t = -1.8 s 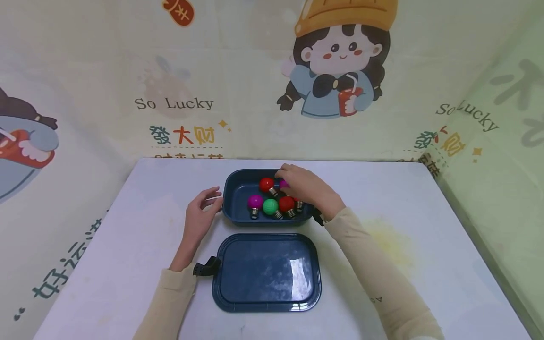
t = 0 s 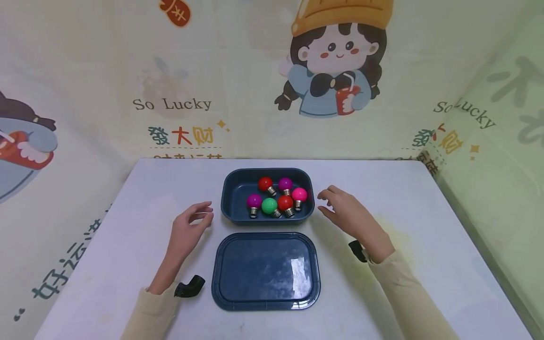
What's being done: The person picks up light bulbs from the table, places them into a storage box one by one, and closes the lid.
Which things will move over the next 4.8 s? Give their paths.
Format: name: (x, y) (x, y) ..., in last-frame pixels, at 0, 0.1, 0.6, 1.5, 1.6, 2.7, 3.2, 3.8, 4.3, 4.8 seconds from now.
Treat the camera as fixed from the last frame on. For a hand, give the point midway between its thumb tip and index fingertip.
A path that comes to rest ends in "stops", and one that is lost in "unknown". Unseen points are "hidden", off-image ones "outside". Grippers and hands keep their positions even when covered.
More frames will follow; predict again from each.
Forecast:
left hand: (209, 210) (208, 213) (205, 222) (210, 235) (211, 236) (218, 247) (218, 247) (217, 247) (215, 246) (214, 242)
right hand: (321, 207) (323, 209) (329, 217) (320, 236) (318, 238) (309, 246) (310, 244) stops

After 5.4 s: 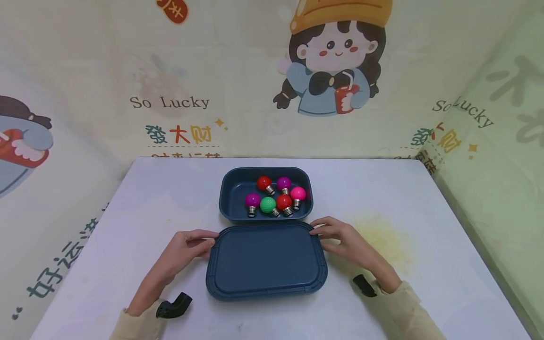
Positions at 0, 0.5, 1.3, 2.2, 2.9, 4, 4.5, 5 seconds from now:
dark blue box lid: (267, 261) (271, 259) (268, 251) (263, 234) (260, 219) (261, 200) (263, 193) (263, 187)
left hand: (213, 242) (217, 246) (212, 241) (205, 232) (204, 227) (208, 209) (210, 203) (210, 195)
right hand: (315, 243) (318, 242) (320, 240) (317, 234) (314, 228) (314, 213) (314, 206) (312, 199)

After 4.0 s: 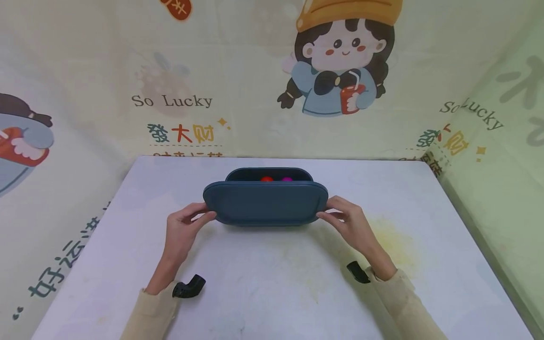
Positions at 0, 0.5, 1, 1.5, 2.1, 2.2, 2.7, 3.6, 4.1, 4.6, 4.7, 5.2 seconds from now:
dark blue box lid: (265, 202) (267, 195) (268, 189) (267, 188) (268, 190) stops
left hand: (211, 211) (213, 205) (213, 197) (215, 194) (218, 192) (219, 192) (221, 192) (222, 190) stops
right hand: (319, 216) (319, 208) (317, 202) (317, 197) (315, 193) (315, 193) (313, 193) (313, 191) stops

